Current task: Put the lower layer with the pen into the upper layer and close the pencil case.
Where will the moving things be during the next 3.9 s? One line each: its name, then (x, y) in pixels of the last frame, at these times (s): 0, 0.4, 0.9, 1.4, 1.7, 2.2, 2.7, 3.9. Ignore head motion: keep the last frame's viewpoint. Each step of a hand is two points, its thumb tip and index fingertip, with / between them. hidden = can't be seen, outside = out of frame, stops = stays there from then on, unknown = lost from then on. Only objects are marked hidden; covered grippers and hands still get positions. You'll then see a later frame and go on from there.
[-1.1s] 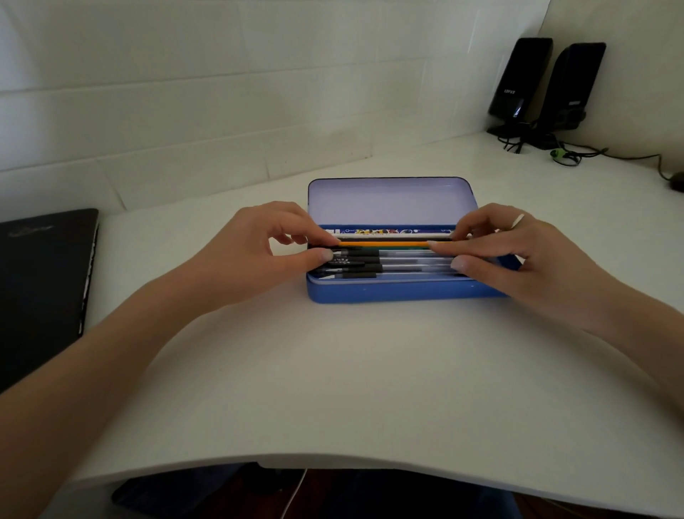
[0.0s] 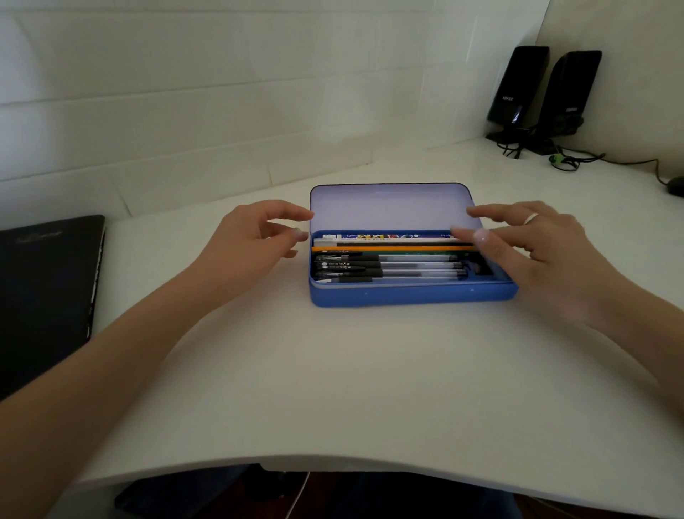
blue tin pencil case with printed lid: (409, 268) (409, 268) (410, 266) (413, 264) (412, 265) (407, 266) (409, 272) (190, 209)
left hand: (297, 230)/(317, 216) (297, 235)/(311, 216) (310, 232)/(306, 208) (330, 236)/(350, 226) (336, 243)/(358, 221) (328, 245)/(343, 215) (333, 265)/(348, 221) (183, 234)/(124, 197)
right hand: (484, 227)/(446, 233) (486, 223)/(463, 239) (476, 213)/(478, 188) (485, 203)/(455, 215) (466, 223)/(443, 223) (470, 228)/(443, 221) (470, 245)/(457, 216) (208, 216)/(200, 189)

